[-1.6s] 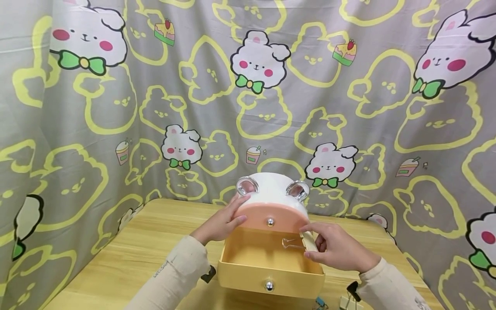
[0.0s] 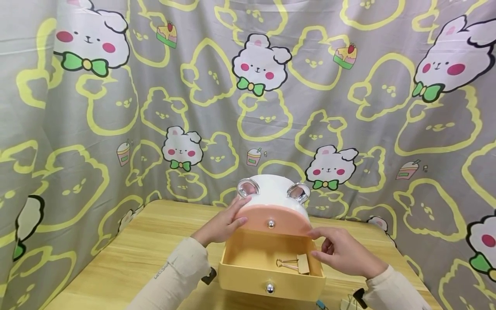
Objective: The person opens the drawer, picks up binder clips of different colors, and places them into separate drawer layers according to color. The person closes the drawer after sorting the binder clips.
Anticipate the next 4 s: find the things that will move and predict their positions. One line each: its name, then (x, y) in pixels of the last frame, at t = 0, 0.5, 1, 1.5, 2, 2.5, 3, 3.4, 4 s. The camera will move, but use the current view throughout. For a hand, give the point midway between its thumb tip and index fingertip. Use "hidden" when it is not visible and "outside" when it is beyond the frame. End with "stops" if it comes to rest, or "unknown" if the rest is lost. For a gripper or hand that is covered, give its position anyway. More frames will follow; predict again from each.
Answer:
right hand: (310, 248) (318, 249) (322, 251) (327, 256) (329, 262) (332, 269) (337, 276) (339, 279) (342, 287)

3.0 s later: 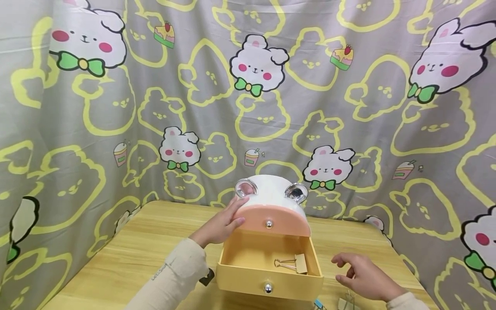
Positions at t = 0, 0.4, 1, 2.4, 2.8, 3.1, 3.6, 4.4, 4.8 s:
right hand: (335, 275) (337, 279) (340, 286) (342, 303) stops

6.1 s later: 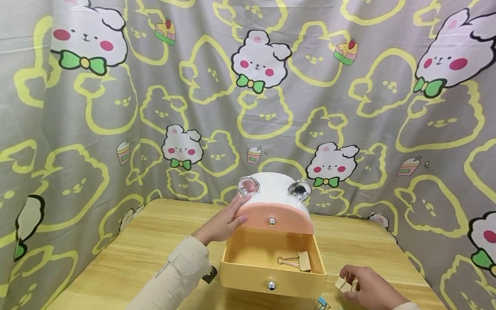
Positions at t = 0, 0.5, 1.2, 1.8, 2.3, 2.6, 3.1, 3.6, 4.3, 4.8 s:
large pale yellow binder clip: (343, 285) (343, 281) (341, 274) (340, 267) (339, 263) (338, 260) (337, 258) (337, 256) (334, 250) (330, 247)
right hand: (344, 292) (343, 287) (341, 280) (339, 273) (338, 269) (336, 265) (336, 262) (335, 259) (332, 254) (329, 249)

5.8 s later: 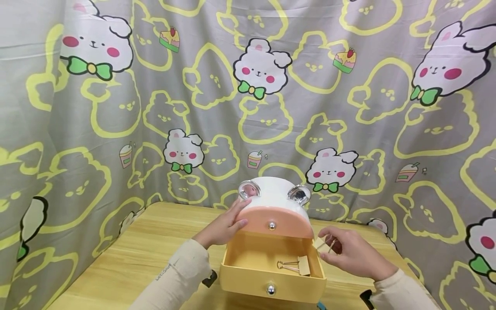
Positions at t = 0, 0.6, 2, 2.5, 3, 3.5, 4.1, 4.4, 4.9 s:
large pale yellow binder clip: (321, 246) (314, 246) (306, 247) (303, 247) (278, 253) stops
right hand: (320, 250) (313, 250) (307, 251) (303, 251) (304, 252) (307, 252) (317, 253) (322, 255) (330, 259)

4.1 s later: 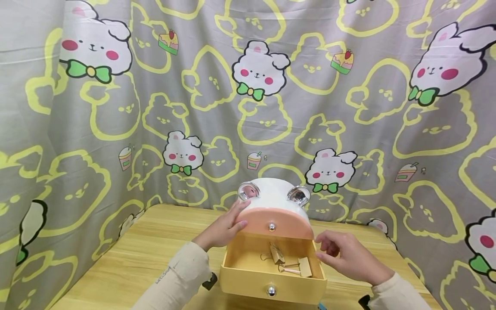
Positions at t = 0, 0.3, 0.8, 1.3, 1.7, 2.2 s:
right hand: (317, 254) (322, 256) (330, 259) (334, 274) (334, 286) (339, 306)

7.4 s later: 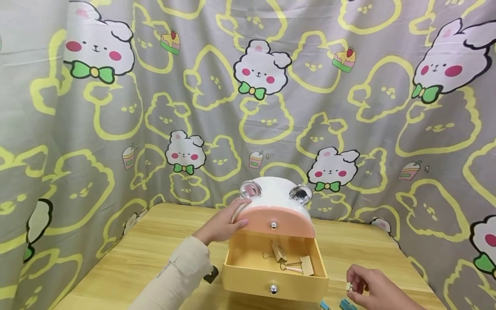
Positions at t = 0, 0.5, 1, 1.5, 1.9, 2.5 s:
small pale yellow binder clip: (350, 287) (348, 277) (345, 269) (342, 263) (338, 258) (333, 254)
right hand: (350, 292) (348, 282) (346, 274) (342, 268) (338, 264) (333, 259)

